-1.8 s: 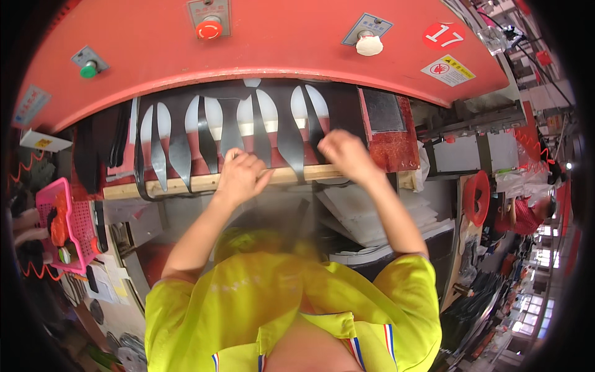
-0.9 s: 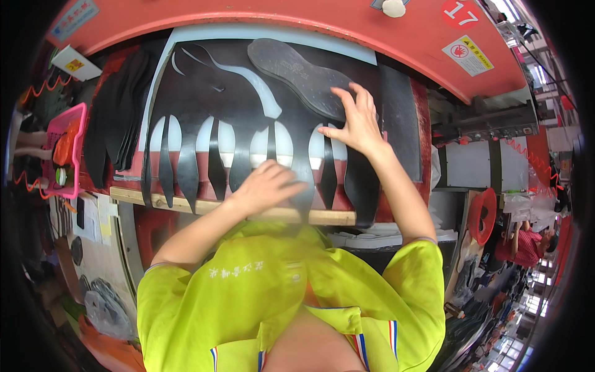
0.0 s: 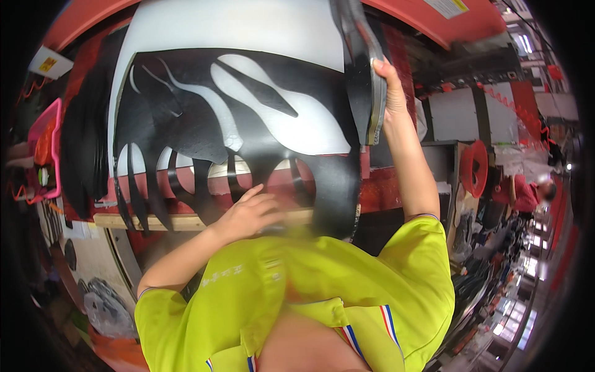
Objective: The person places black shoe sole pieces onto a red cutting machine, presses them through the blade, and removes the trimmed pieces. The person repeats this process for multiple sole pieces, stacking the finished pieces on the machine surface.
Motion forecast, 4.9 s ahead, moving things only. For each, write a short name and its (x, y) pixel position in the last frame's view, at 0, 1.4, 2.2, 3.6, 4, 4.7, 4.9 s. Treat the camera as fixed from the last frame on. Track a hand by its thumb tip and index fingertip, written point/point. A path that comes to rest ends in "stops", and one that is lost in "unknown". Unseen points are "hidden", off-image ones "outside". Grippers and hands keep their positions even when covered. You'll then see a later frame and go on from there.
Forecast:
sole-shaped metal cutting die: (366, 65) (390, 129) (390, 137) stops
black sheet riddled with cutouts: (251, 138) (244, 142) (244, 142) (190, 135) (181, 133) (197, 144) (220, 139)
black cut shoe piece: (353, 79) (186, 115) (185, 101) hidden hidden hidden hidden
black cut shoe piece: (186, 110) (186, 110) (160, 95) hidden hidden hidden hidden
left hand: (264, 223)/(286, 215) (231, 166)/(226, 170) (200, 147)/(217, 131) unknown
right hand: (373, 63)/(361, 45) (377, 149)/(400, 132) (223, 122)/(235, 104) (190, 131)/(188, 102) (191, 129)/(188, 106) (172, 166)/(163, 140) (156, 161)/(170, 95)

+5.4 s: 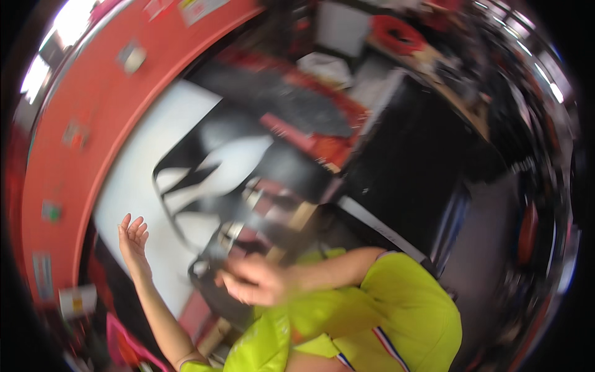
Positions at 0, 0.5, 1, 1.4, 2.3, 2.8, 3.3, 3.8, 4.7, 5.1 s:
black sheet riddled with cutouts: (246, 200) (268, 236) outside outside (426, 320) (445, 336) (469, 343) (481, 349) (446, 337) (440, 335)
left hand: (120, 226)/(133, 214) (199, 102)/(203, 101) unknown
right hand: (226, 288)/(213, 279) (283, 354)/(277, 340) outside outside outside outside outside unknown

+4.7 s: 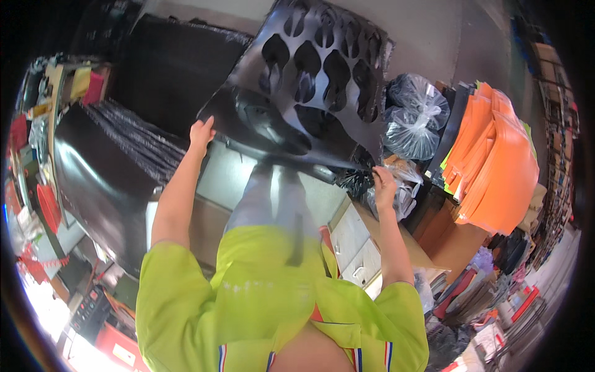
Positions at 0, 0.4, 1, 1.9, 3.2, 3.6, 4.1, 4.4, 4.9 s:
black sheet riddled with cutouts: (302, 84) (294, 103) (155, 95) (155, 95) (155, 95) (155, 95) hidden hidden hidden
glossy black rubber sheet: (102, 186) (102, 186) (102, 186) (88, 208) (94, 190) (90, 238) (158, 341) (183, 351) (192, 357)
left hand: (212, 117)/(210, 127) (214, 146)/(213, 147) (194, 226)/(195, 223) (144, 247)/(145, 256) (121, 242)/(129, 248) (99, 277)/(100, 278) (222, 354)/(221, 351) (250, 354)/(248, 350) (240, 370)/(241, 367)
right hand: (375, 173)/(376, 168) (359, 198)/(359, 191) (320, 139)/(318, 136) (125, 166)/(129, 168) (139, 123)/(146, 115) (78, 153)/(80, 145) (111, 289)/(107, 283) (131, 318)/(128, 313) (145, 337)/(144, 333)

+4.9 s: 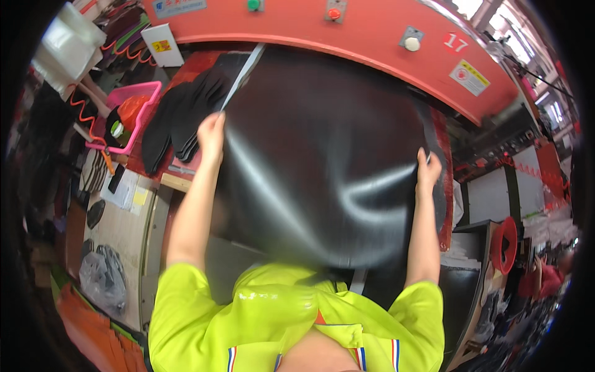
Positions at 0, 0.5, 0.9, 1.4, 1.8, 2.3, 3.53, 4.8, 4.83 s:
sole-shaped metal cutting die: (439, 195) (439, 195) (439, 195) (439, 195) (439, 195) (428, 189) (273, 99) (278, 87) (278, 85)
glossy black rubber sheet: (321, 153) (317, 131) (320, 119) (316, 119) (316, 125) (316, 128) (339, 119) stops
left hand: (223, 118)/(225, 119) (219, 133)/(219, 130) (230, 113)/(223, 111) (225, 112)/(216, 110) (216, 118)/(206, 115) (212, 124)/(203, 121) (237, 144)/(221, 118) (271, 118)/(254, 85) (271, 112)/(255, 81)
right hand: (419, 151)/(419, 156) (405, 168)/(411, 161) (401, 143)/(415, 142) (398, 140)/(411, 140) (411, 152)/(426, 149) (418, 201)/(435, 180) (241, 109)/(263, 85) (260, 92)/(273, 68) (264, 88)/(275, 65)

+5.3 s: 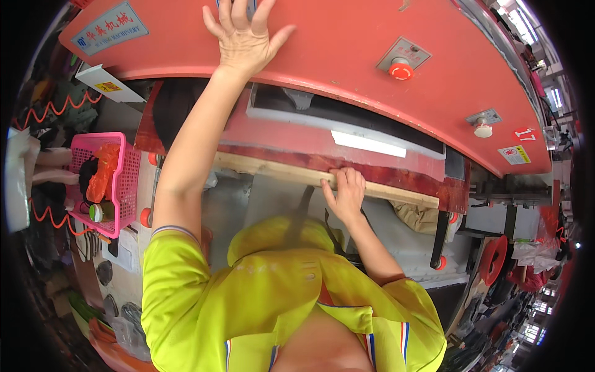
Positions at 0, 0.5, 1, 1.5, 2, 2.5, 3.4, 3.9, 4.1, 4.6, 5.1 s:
sole-shaped metal cutting die: (297, 98) (297, 98) (297, 98) (294, 149) (307, 168) (336, 175) (337, 124) (337, 124) (337, 124) (337, 124) (329, 181)
red sliding press table with wooden handle: (321, 149) (316, 120) (307, 189) (276, 286) (276, 286) (276, 286) (310, 197) (336, 141) (336, 141) (315, 217) (296, 294)
black cut shoe piece: hidden hidden hidden hidden (273, 201) (261, 210) stops
left hand: (288, 29)/outside (317, 147)/(311, 142) (299, 193)/(295, 196) (234, 211)/(234, 201) (266, 217)/(269, 213) (248, 213)/(242, 212) (316, 216)/(313, 211) (333, 152)/(323, 155) (332, 152)/(321, 155) (330, 204)/(325, 197) (288, 223)/(281, 213)
right hand: (325, 182)/(334, 173) (332, 155)/(340, 147) (312, 188)/(326, 165) (260, 218)/(282, 171) (277, 239)/(290, 188) (308, 237)/(325, 196) (459, 140)/(448, 139) (380, 163)/(381, 165) (373, 167)/(375, 169) (356, 201)/(370, 189) (317, 232)/(332, 196)

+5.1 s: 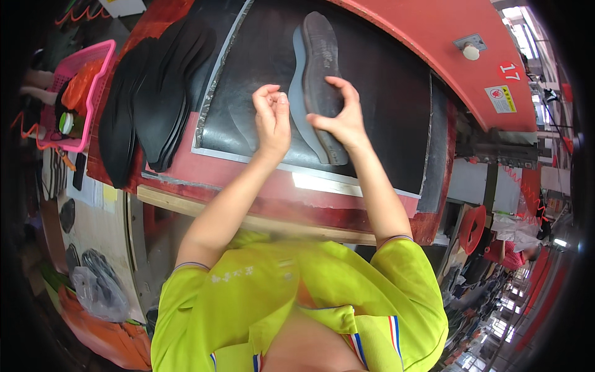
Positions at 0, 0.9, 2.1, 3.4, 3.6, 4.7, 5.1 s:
sole-shaped metal cutting die: (323, 84) (363, 104) hidden (379, 109) (400, 118) (406, 102) (428, 70)
red sliding press table with wooden handle: (284, 191) (284, 191) (342, 62) (296, 207) (296, 207) (296, 207) (333, 96)
black cut shoe piece: hidden hidden hidden hidden (388, 119) (366, 88) (366, 88)
left hand: (283, 97)/(276, 86) (295, 107)/(282, 89) (350, 70)/(343, 71) (368, 176)/(355, 174) (391, 189)/(384, 165) (369, 145)/(356, 146) (364, 133)/(364, 121)
right hand: (312, 118)/(330, 80) (352, 135)/(371, 103) (400, 88)/(397, 92) (380, 139)/(386, 101) (408, 141)/(401, 107) (393, 123)/(416, 94) (469, 49)/(457, 51)

